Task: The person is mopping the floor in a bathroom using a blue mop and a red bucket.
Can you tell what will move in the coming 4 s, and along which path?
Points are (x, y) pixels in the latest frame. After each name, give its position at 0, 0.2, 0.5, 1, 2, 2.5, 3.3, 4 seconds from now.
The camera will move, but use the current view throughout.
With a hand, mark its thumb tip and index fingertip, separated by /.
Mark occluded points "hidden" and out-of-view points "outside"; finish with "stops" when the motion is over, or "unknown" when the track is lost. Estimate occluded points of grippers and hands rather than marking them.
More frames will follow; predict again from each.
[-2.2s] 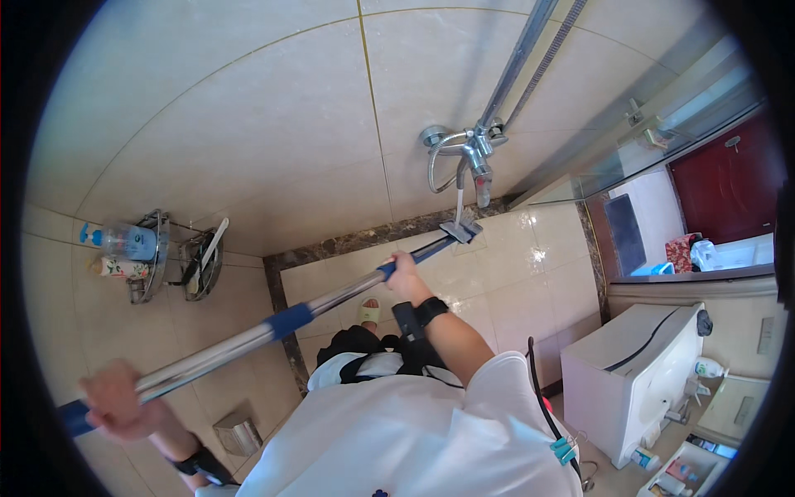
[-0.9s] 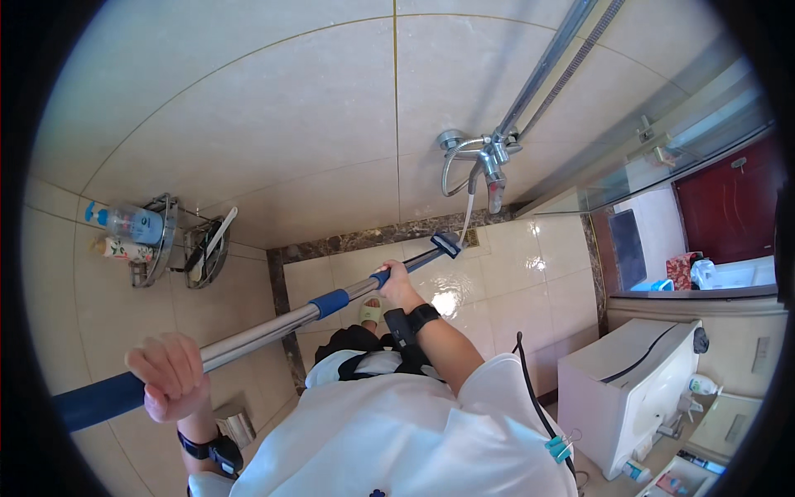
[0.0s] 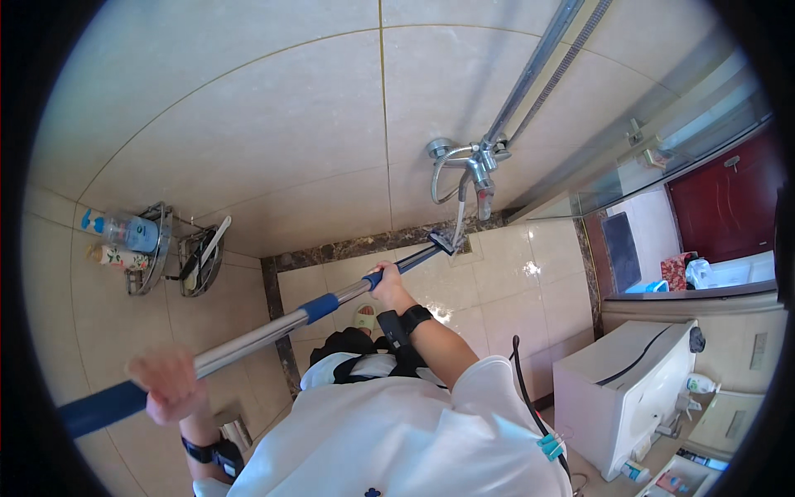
blue flat mop: (320, 307) (324, 311) (343, 340) (323, 311) (326, 313) (326, 322) (325, 298) (320, 323)
left hand: (136, 393)/(140, 370) (145, 428)/(158, 411) unknown
right hand: (378, 262)/(382, 266) (385, 264)/(389, 269) (430, 258)/(434, 263) (377, 265)/(382, 270) (386, 261)/(390, 266) (408, 257)/(412, 262) (369, 266)/(371, 270) (408, 255)/(413, 260)

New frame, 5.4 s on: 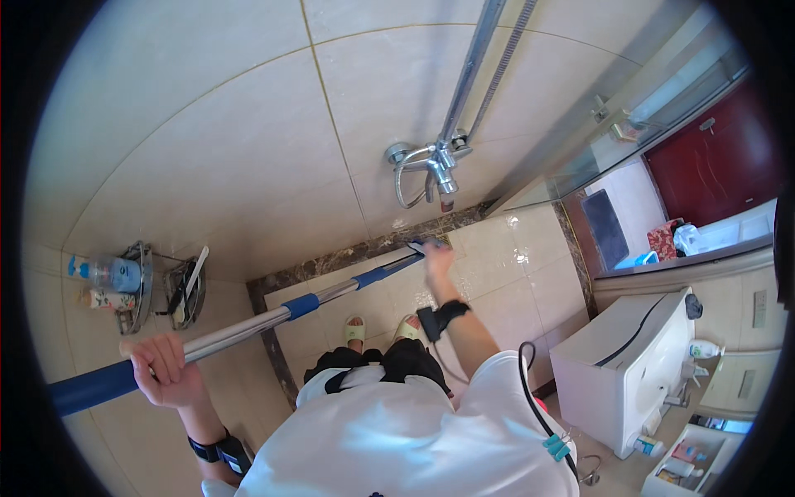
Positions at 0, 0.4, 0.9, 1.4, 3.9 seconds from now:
blue flat mop: (303, 304) (317, 297) (318, 296) (295, 302) (363, 308)
right hand: (422, 241)/(426, 246) (371, 257)/(373, 262) (417, 265)/(420, 270) (392, 263)/(395, 266) (421, 295)/(422, 297)

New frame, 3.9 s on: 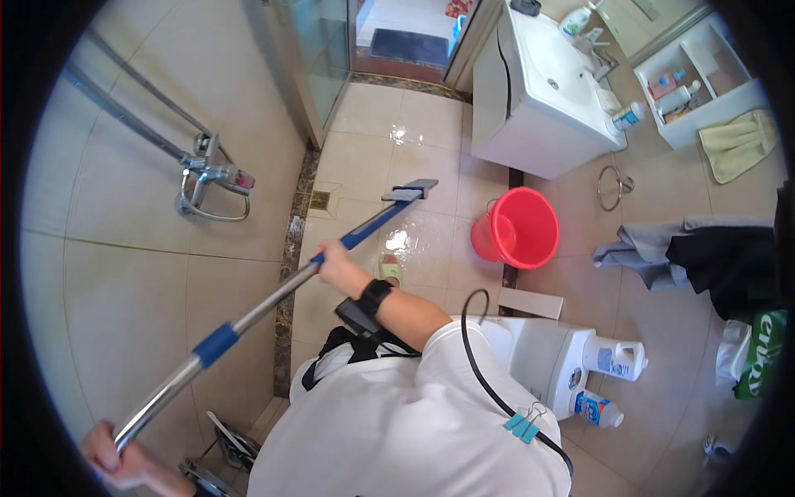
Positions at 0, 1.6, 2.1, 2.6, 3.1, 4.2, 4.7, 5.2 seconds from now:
blue flat mop: (267, 306) (256, 332) (251, 297) (309, 224) (351, 167) (359, 153) (350, 152) (301, 200)
right hand: (321, 245)/(323, 246) (348, 226)/(350, 229) (302, 246)/(304, 249) (361, 204)/(365, 210) (383, 176)/(385, 178) (377, 173)/(375, 175) (388, 165)/(385, 168) (331, 203)/(331, 205)

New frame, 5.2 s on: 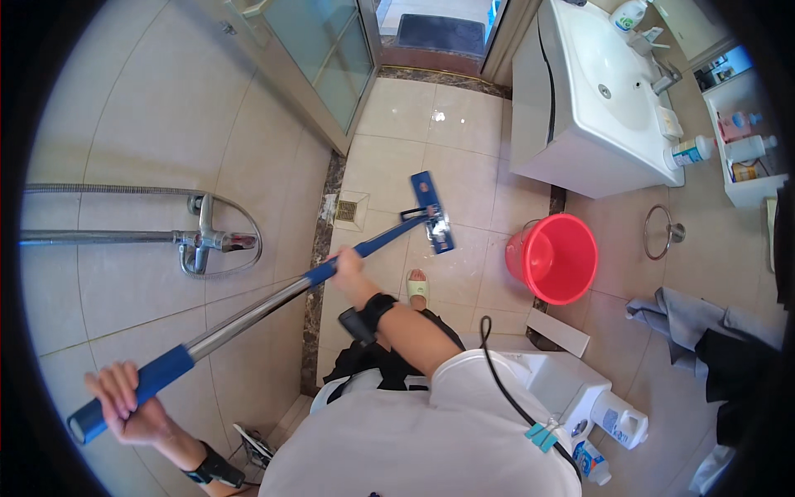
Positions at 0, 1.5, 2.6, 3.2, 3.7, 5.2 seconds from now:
blue flat mop: (286, 294) (269, 321) (237, 337) (365, 198) (308, 199) (304, 256)
right hand: (339, 249)/(339, 251) (323, 292)/(322, 292) (300, 269)/(301, 273) (423, 176)/(422, 179) (341, 188)/(343, 194) (332, 238)/(333, 242)

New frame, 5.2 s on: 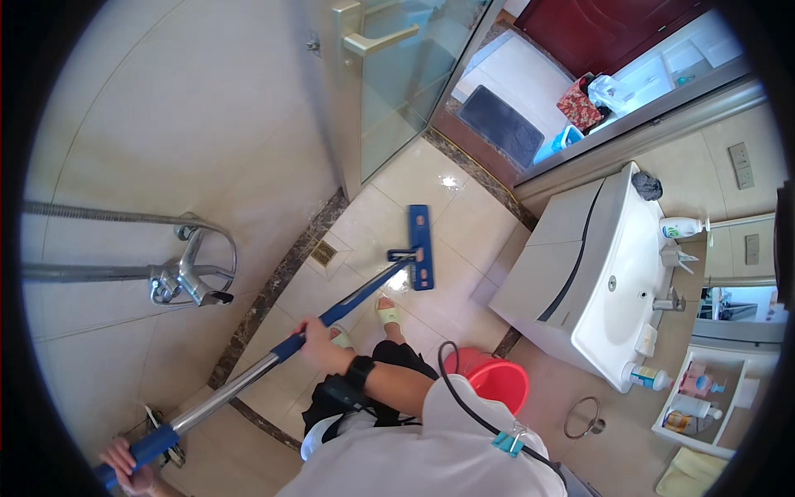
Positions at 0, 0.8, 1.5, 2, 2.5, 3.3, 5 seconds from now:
blue flat mop: (276, 357) (410, 279) (304, 342) (405, 303) (287, 366) (382, 308) (367, 357)
left hand: (121, 477)/(118, 470) (323, 282)/(311, 281) (127, 425)/(128, 422) (154, 417)/(165, 415) (126, 469)/(139, 478) (286, 329)/(280, 331) outside
right hand: (301, 322)/(301, 327) (456, 267)/(456, 268) (335, 314)/(333, 319) (336, 321)/(330, 322) (310, 335)/(308, 340) (430, 284)/(429, 287) (377, 315)/(379, 312)

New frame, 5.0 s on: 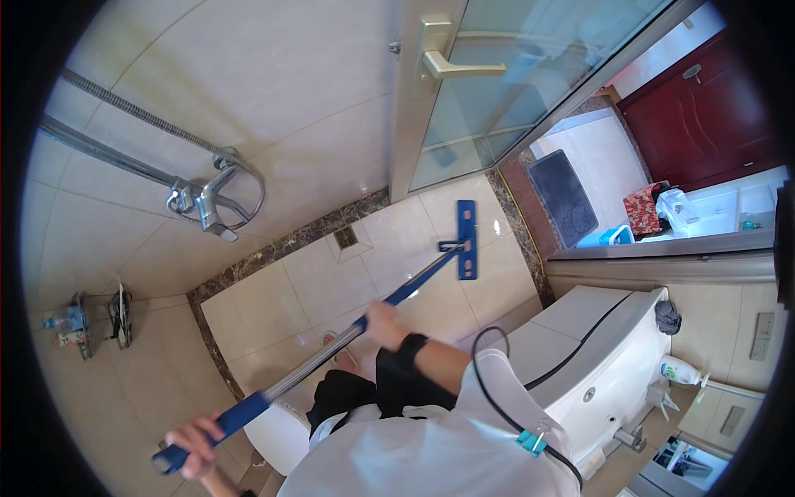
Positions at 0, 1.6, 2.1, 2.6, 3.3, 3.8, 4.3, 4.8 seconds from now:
blue flat mop: (333, 348) (315, 352) (221, 439) (195, 466) (218, 470) (209, 476) (166, 441) (176, 466)
right hand: (369, 315)/(372, 314) (370, 289)/(367, 294) (263, 375)/(261, 374) (216, 421)/(216, 421) (251, 387)/(252, 387) (188, 435)/(190, 434) (198, 395)/(202, 394) (206, 406)/(208, 404)

